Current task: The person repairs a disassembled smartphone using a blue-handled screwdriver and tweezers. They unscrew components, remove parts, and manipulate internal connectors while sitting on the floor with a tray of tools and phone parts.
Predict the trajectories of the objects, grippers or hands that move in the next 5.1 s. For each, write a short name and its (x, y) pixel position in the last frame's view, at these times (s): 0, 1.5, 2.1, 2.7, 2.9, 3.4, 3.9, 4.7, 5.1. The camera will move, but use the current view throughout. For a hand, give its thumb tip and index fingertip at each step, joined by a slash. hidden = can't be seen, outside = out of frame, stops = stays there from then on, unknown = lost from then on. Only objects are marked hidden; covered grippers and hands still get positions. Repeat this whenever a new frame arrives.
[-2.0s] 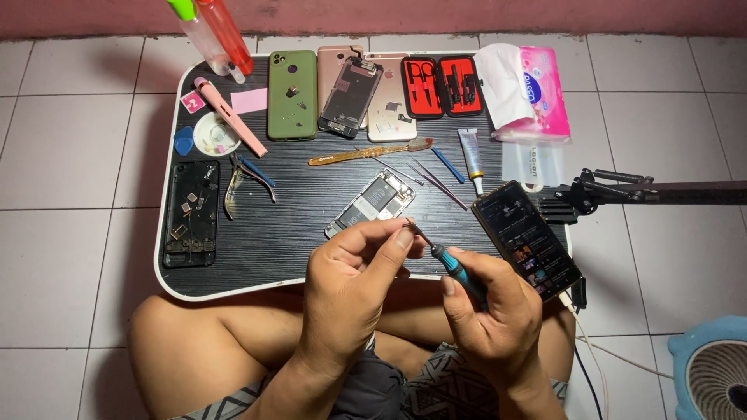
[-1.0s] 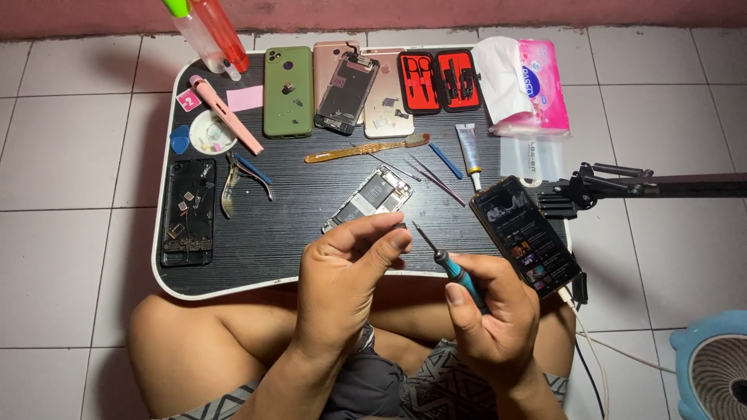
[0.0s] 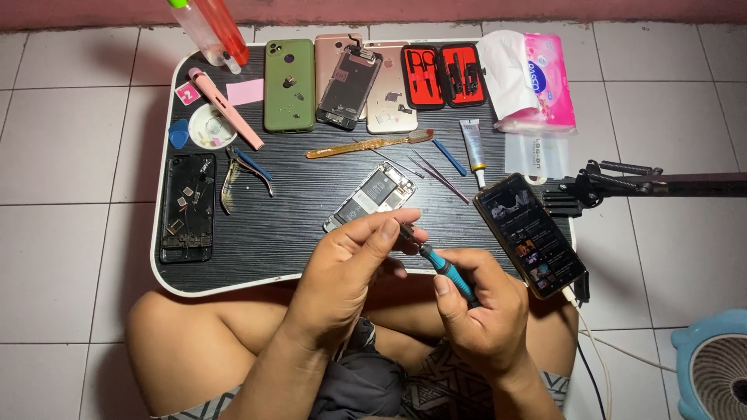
blue-handled screwdriver: (441, 264) (456, 231) (466, 174) (430, 172) (426, 172) (421, 171) (407, 179) (419, 173) (416, 173)
opened smartphone with exposed battery: (371, 198) (374, 198) (373, 187) (349, 161) (350, 163) (351, 164) (358, 163) stops
left hand: (395, 224)/(418, 215) (374, 210)/(354, 175) (381, 192)/(372, 184) (361, 171)/(348, 139) (363, 181)/(349, 139) (362, 179)/(344, 132) (368, 182)/(345, 129) (366, 184)/(338, 126) (366, 184)/(338, 126)
right hand: (442, 282)/(441, 257) (457, 243)/(465, 225) (483, 168)/(483, 157) (416, 184)/(483, 162) (412, 181)/(473, 164) (406, 183)/(460, 168) (411, 191)/(441, 185) (432, 184)/(459, 169) (424, 182)/(455, 168)

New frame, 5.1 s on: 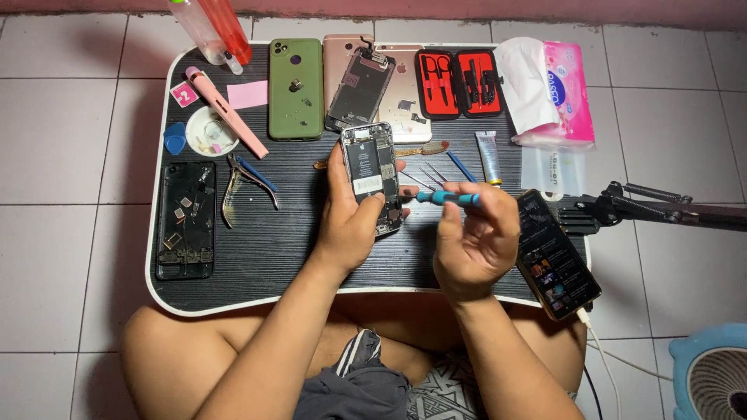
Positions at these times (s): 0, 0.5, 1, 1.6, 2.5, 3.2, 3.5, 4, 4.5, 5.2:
blue-handled screwdriver: (439, 197) (444, 194) (459, 192) (472, 194) (469, 194) (468, 197) (473, 199) (468, 228) (440, 218) (442, 212)
opened smartphone with exposed battery: (371, 180) (373, 180) (370, 180) (394, 208) (387, 219) (393, 214) (396, 206) (357, 183) stops
left hand: (380, 201)/(351, 138) (381, 202)/(352, 137) (378, 193)/(344, 137) (393, 213)/(368, 193) (295, 115)/(295, 113) (400, 242)/(363, 188) (396, 239)/(368, 179) (352, 170)/(360, 147) (358, 178)/(356, 149) (365, 190)/(354, 151)
right hand: (447, 206)/(483, 195) (456, 207)/(486, 190) (469, 200)/(517, 188) (491, 194)/(538, 198) (488, 196)/(533, 201) (491, 199)/(533, 205) (504, 202)/(538, 210) (522, 222)/(512, 235) (462, 232)/(451, 221) (442, 218)/(451, 206)

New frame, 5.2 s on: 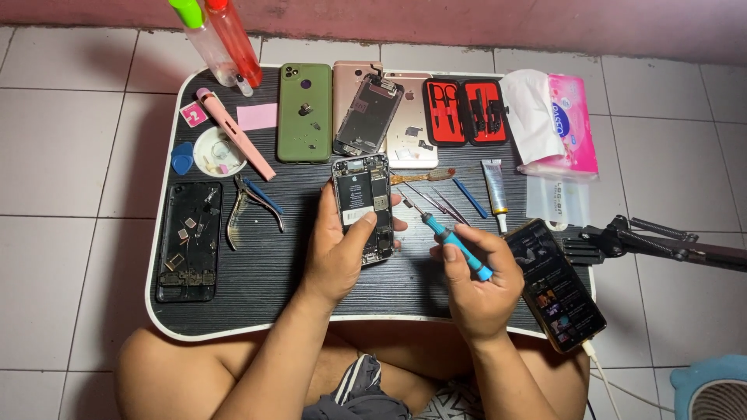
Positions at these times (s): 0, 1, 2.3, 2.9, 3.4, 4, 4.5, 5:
blue-handled screwdriver: (449, 240) (425, 198) (447, 182) (452, 186) (442, 182) (461, 198) (441, 206) (439, 204)
opened smartphone with exposed battery: (363, 210) (362, 211) (376, 215) (380, 215) (380, 222) (374, 246) (372, 253) (372, 254)
left hand: (373, 217)/(363, 177) (371, 211)/(370, 176) (383, 219)/(380, 180) (385, 221)/(380, 177) (354, 211)/(371, 170) (353, 233)/(373, 189) (352, 232)/(371, 186) (351, 222)/(374, 185)
right hand: (450, 246)/(458, 234) (422, 191)/(434, 195) (438, 177)/(450, 178) (447, 185)/(449, 184) (453, 188)/(444, 193) (439, 200)/(450, 194) (430, 219)/(434, 187) (433, 221)/(435, 195)

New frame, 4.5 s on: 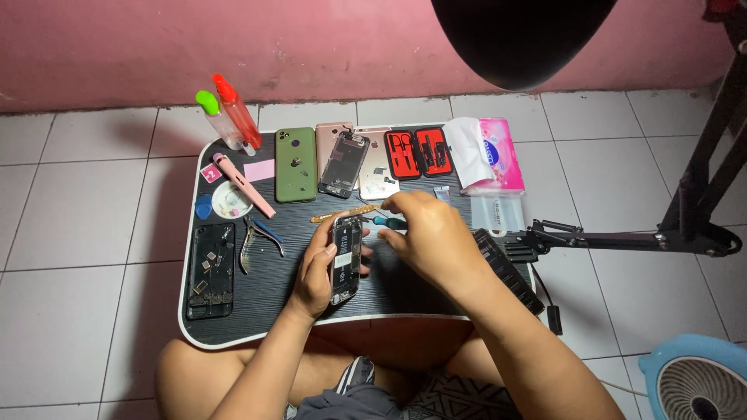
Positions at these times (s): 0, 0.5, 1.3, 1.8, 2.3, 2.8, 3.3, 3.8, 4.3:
blue-handled screwdriver: (393, 223) (392, 222) (340, 187) (355, 199) (371, 212) (389, 226) (383, 232) (380, 231) (374, 225)
opened smartphone with exposed battery: (345, 259) (346, 261) (329, 253) (321, 251) (319, 253) (333, 256) (334, 254) (334, 255) (338, 259)
left hand: (332, 247)/(345, 214) (331, 240)/(348, 213) (302, 232)/(319, 207) (291, 229)/(310, 205) (292, 229)/(312, 205) (311, 232)/(346, 223) (311, 229)/(348, 225) (312, 228)/(348, 223) (326, 234)/(355, 228)
right hand: (387, 233)/(387, 210) (389, 234)/(389, 215) (355, 189)/(350, 169) (307, 168)/(313, 169) (308, 170)/(317, 163) (377, 232)/(381, 217) (371, 232)/(377, 230) (369, 231)/(375, 229) (376, 234)/(378, 222)

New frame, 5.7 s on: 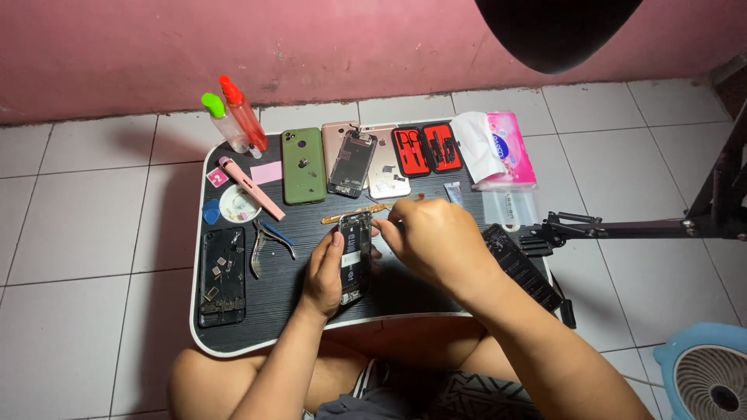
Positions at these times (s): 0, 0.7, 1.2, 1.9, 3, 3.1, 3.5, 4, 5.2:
blue-handled screwdriver: hidden (393, 223) (392, 223) (374, 144) (432, 229) (430, 230) (432, 220) stops
left hand: (341, 234)/(373, 231) (338, 232)/(371, 235) (337, 232)/(375, 231) (314, 231)/(329, 205) (329, 227)/(361, 201) (338, 227)/(372, 201) (335, 228)/(364, 203) stops
right hand: (387, 225)/(399, 226) (379, 231)/(395, 219) (389, 232)/(391, 217) (322, 187)/(315, 163) (426, 238)/(420, 225) (434, 238)/(426, 226) (428, 231)/(421, 211) (427, 229)/(431, 216) (426, 236)/(477, 207)

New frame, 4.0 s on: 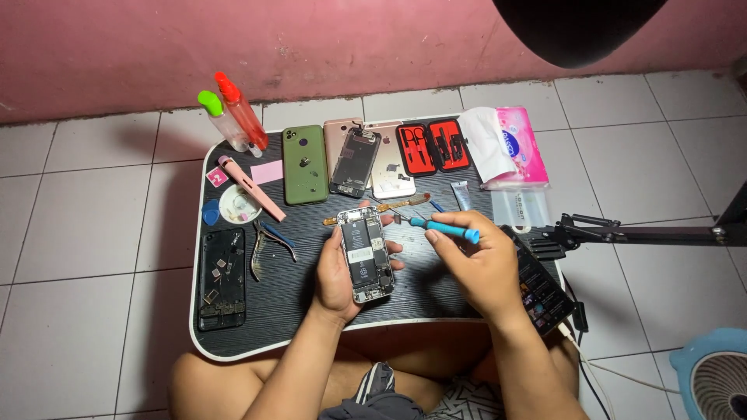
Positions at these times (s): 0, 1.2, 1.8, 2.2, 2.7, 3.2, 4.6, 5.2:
blue-handled screwdriver: (438, 226) (437, 227) (421, 254) (418, 252) (437, 243) (437, 239) (398, 255) (398, 255)
thin blue pry tool: (438, 207) (438, 207) (438, 207) (438, 207) (438, 207) (438, 207) (434, 215) (388, 262)
left hand: (338, 229)/(369, 203) (336, 227)/(368, 207) (342, 236)/(357, 203) (353, 239)/(359, 202) (372, 255)/(365, 206) (379, 262)/(367, 209) (327, 234)/(379, 221) (336, 239)/(356, 210)
right hand: (431, 232)/(434, 218) (430, 239)/(484, 208) (412, 264)/(454, 237) (415, 259)/(457, 242) (432, 247)/(484, 226) (437, 245)/(482, 223) (450, 221)/(456, 218) (395, 268)/(399, 267)

